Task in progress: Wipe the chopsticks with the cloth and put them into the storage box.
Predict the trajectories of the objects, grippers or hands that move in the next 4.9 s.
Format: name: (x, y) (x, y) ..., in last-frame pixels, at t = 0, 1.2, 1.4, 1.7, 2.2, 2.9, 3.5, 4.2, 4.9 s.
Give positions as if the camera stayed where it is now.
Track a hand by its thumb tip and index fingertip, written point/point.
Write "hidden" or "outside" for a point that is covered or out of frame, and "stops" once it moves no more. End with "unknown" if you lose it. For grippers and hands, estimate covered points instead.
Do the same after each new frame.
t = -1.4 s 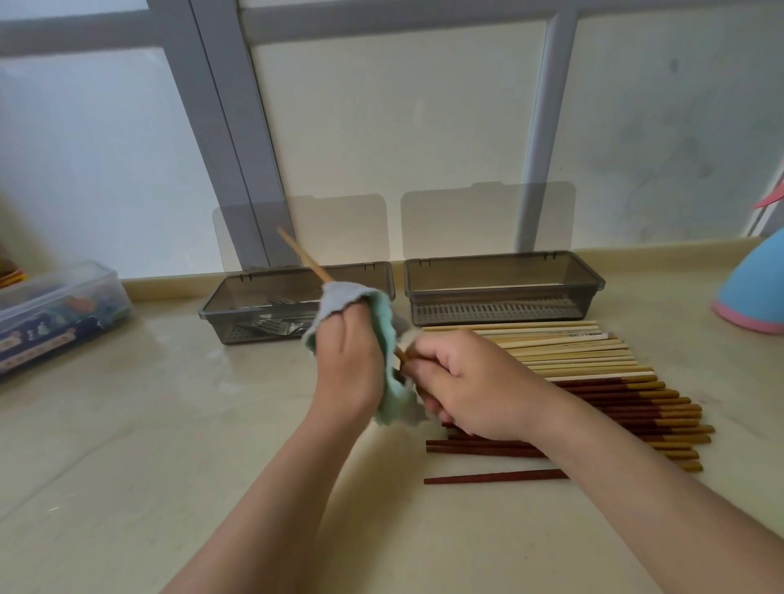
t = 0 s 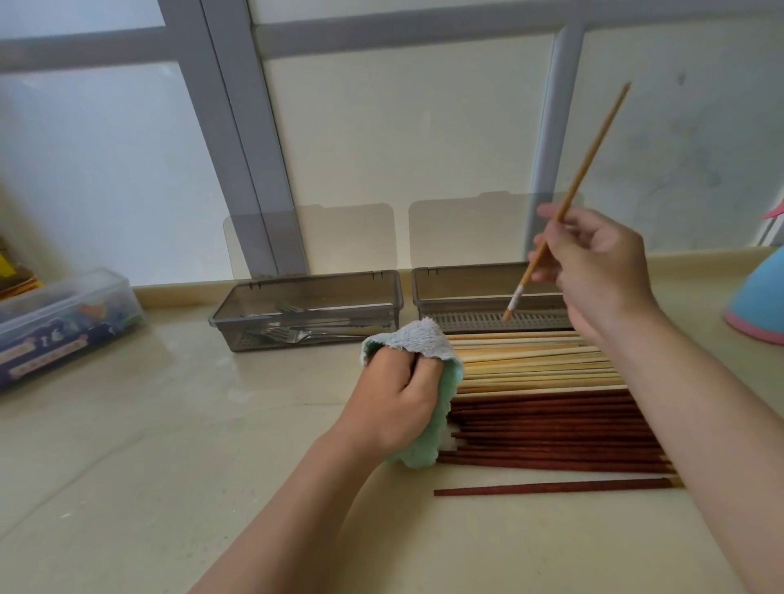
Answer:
green and grey cloth: (425, 365) (392, 344) (393, 343) (390, 341) (383, 335) (379, 329) (379, 336) (435, 398) (412, 373)
pale bamboo chopstick: hidden hidden hidden (507, 330) (440, 347) (391, 332) (355, 302) (456, 328) (576, 208)
left hand: (433, 345)/(435, 378) (389, 322)/(402, 340) (388, 320)/(401, 341) (383, 317)/(397, 339) (372, 303)/(396, 326) (349, 295)/(385, 304) (360, 297)/(390, 320) (449, 366)/(447, 402) (416, 340)/(440, 389)
right hand: (548, 222)/(535, 210) (514, 355)/(504, 357) (519, 354)/(512, 360) (511, 323)/(499, 328) (457, 347)/(434, 344) (431, 362)/(418, 351) (428, 384)/(430, 405) (453, 333)/(442, 344) (557, 230)/(547, 230)

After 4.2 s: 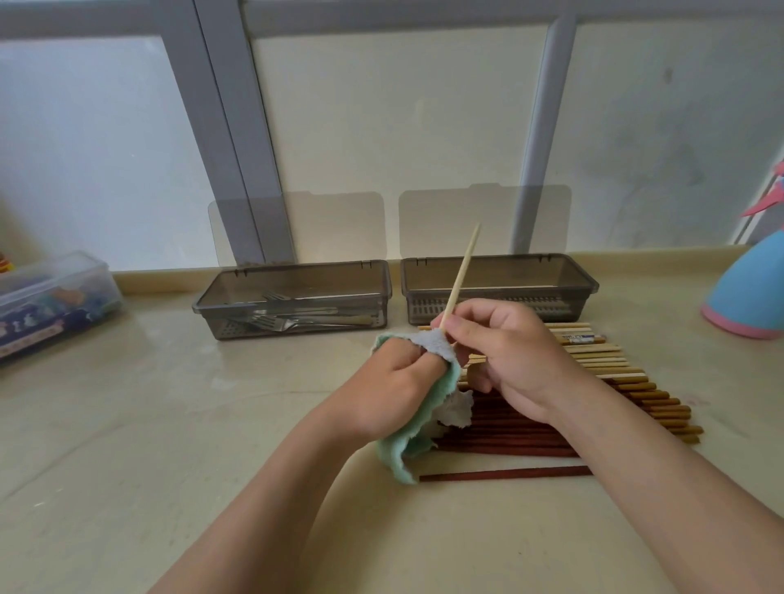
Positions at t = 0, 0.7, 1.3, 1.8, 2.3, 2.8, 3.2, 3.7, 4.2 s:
green and grey cloth: (425, 386) (402, 360) (359, 331) (365, 332) (370, 335) (374, 338) (372, 336) (368, 328) (357, 327)
pale bamboo chopstick: (447, 316) (567, 199) (496, 277) hidden hidden hidden hidden hidden hidden
yellowish bamboo chopstick: hidden hidden hidden hidden hidden (493, 344) (497, 314) (428, 340) (385, 343)
left hand: (439, 354)/(437, 389) (407, 327)/(430, 376) (356, 305)/(373, 315) (358, 310)/(366, 325) (364, 313)/(371, 337) (362, 312)/(379, 341) (359, 311)/(378, 343) (355, 297)/(387, 329) (338, 299)/(370, 319)
right hand: (444, 322)/(432, 333) (548, 221)/(538, 220) (499, 275)/(488, 282) (513, 303)/(497, 306) (504, 343)/(496, 345) (503, 343)/(495, 350) (497, 311)/(490, 318) (438, 341)/(423, 344) (413, 358)/(407, 383)

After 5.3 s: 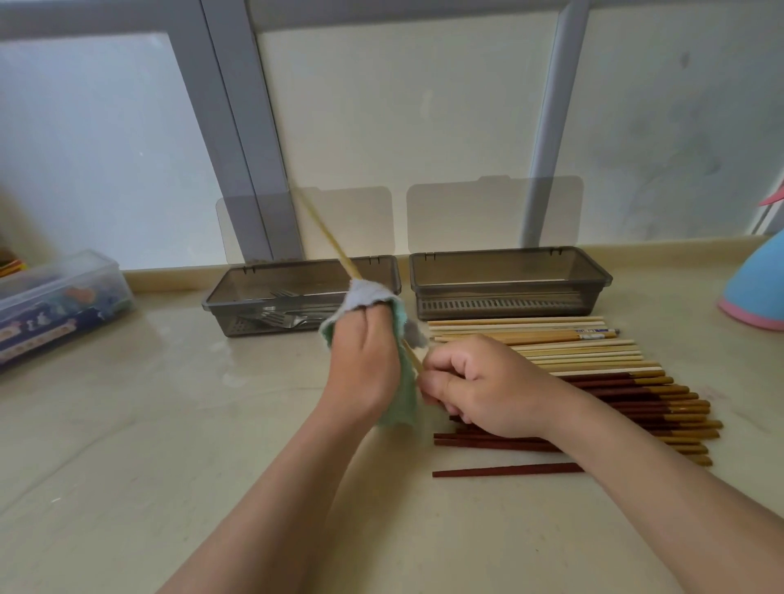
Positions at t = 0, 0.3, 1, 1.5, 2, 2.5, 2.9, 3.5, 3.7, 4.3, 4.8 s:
green and grey cloth: (382, 325) (396, 324) (427, 365) (395, 338) (393, 337) (393, 341) (393, 338) (375, 325) (392, 331) (408, 339) (413, 344)
yellowish bamboo chopstick: (358, 279) (395, 263) (540, 264) (528, 215) (518, 279) hidden hidden hidden hidden hidden hidden
tan chopstick with white label: hidden hidden hidden (514, 335) (514, 335) (507, 338) (506, 317) (419, 344) (410, 335) (385, 293) (393, 279)
left hand: (379, 301)/(405, 332) (410, 314)/(418, 356) (442, 357)/(422, 384) (395, 319)/(417, 359) (392, 317)/(415, 354) (389, 315)/(403, 345) (391, 315)/(406, 347) (353, 291)/(381, 314) (382, 301)/(403, 331) (396, 306)/(419, 337) (408, 316)/(425, 355)
right hand: (419, 375)/(436, 405) (427, 345)/(439, 369) (532, 267)/(522, 271) (530, 219)/(519, 219) (539, 264)/(521, 254) (514, 337)/(499, 333) (509, 310)/(501, 319) (428, 351)/(424, 365) (422, 350)/(424, 368) (432, 354)/(433, 378) (434, 364)/(425, 377)

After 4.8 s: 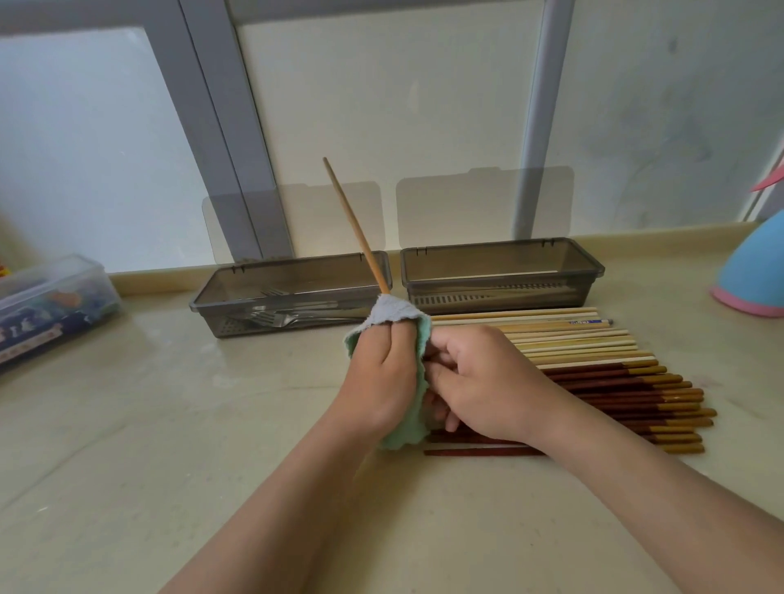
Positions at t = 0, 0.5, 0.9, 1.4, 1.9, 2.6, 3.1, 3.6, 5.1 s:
green and grey cloth: (404, 340) (435, 367) (425, 357) (383, 325) (374, 322) (383, 328) (385, 325) (375, 321) (367, 326)
tan chopstick with white label: (377, 274) (460, 299) (526, 267) (500, 194) hidden hidden hidden hidden hidden
pale bamboo chopstick: hidden hidden hidden hidden hidden (505, 338) (454, 314) (409, 333) (342, 295)
left hand: (398, 312)/(416, 351) (447, 360)/(443, 400) (432, 337)/(427, 377) (366, 307)/(380, 334) (359, 300)/(368, 332) (367, 307)/(381, 337) (369, 302)/(387, 332) (363, 295)/(383, 326) (351, 292)/(387, 318)
right hand: (426, 360)/(417, 374) (456, 302)/(449, 319) (525, 259)/(513, 266) (510, 196)/(500, 196) (525, 265)/(508, 259) (509, 337)/(506, 345) (458, 313)/(449, 323) (419, 337)/(417, 350) (416, 350)/(412, 379)

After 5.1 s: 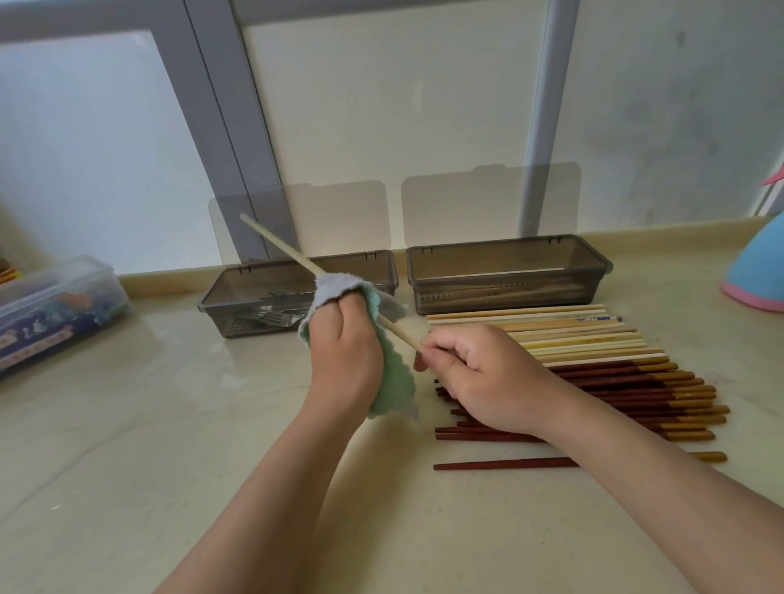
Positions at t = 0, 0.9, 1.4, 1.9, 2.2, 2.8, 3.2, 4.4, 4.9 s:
green and grey cloth: (374, 325) (438, 372) (405, 339) (398, 336) (396, 334) (392, 336) (397, 335) (403, 334) (410, 337)
pale bamboo chopstick: (349, 294) (500, 287) (587, 172) (510, 252) hidden hidden hidden hidden hidden
tan wooden chopstick: hidden hidden hidden hidden hidden (502, 338) (446, 322) (367, 291) (365, 265)
left hand: (358, 291)/(394, 317) (453, 361)/(429, 386) (400, 312)/(420, 351) (394, 310)/(407, 345) (393, 311)/(404, 349) (391, 315)/(393, 353) (389, 298)/(408, 338) (388, 302)/(411, 340) (407, 312)/(409, 353)
right hand: (423, 348)/(420, 377) (490, 287)/(481, 295) (554, 204)/(536, 202) (530, 258)/(513, 252) (527, 266)/(512, 261) (496, 335)/(491, 339) (449, 322)/(432, 320) (424, 339)/(428, 368) (425, 350)/(439, 376)

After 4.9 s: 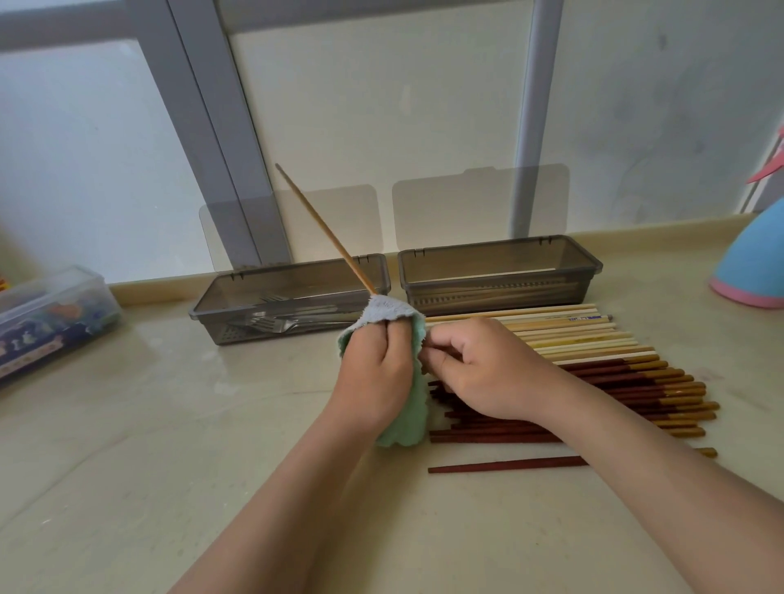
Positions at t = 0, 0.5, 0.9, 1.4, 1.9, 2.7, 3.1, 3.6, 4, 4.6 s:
green and grey cloth: (402, 340) (436, 368) (422, 355) (415, 348) (410, 344) (392, 342) (386, 337) (374, 331) (395, 337) (386, 334)
tan wooden chopstick: (355, 269) (469, 280) (521, 231) (487, 206) hidden hidden hidden hidden hidden hidden
pale bamboo chopstick: hidden hidden hidden hidden hidden (497, 345) (456, 323) (421, 332) (409, 324) (360, 298)
left hand: (398, 315)/(401, 357) (448, 362)/(426, 397) (429, 347)/(415, 390) (424, 339)/(410, 383) (418, 337)/(406, 382) (392, 322)/(393, 362) (379, 304)/(395, 347) (352, 290)/(378, 322) (387, 300)/(404, 343) (371, 296)/(409, 324)
right hand: (418, 353)/(432, 378) (460, 293)/(454, 305) (519, 243)/(499, 235) (501, 201)/(485, 202) (518, 261)/(504, 264) (494, 339)/(494, 343) (460, 322)/(452, 327) (428, 341)/(426, 340) (417, 335)/(418, 335) (422, 339)/(424, 370)

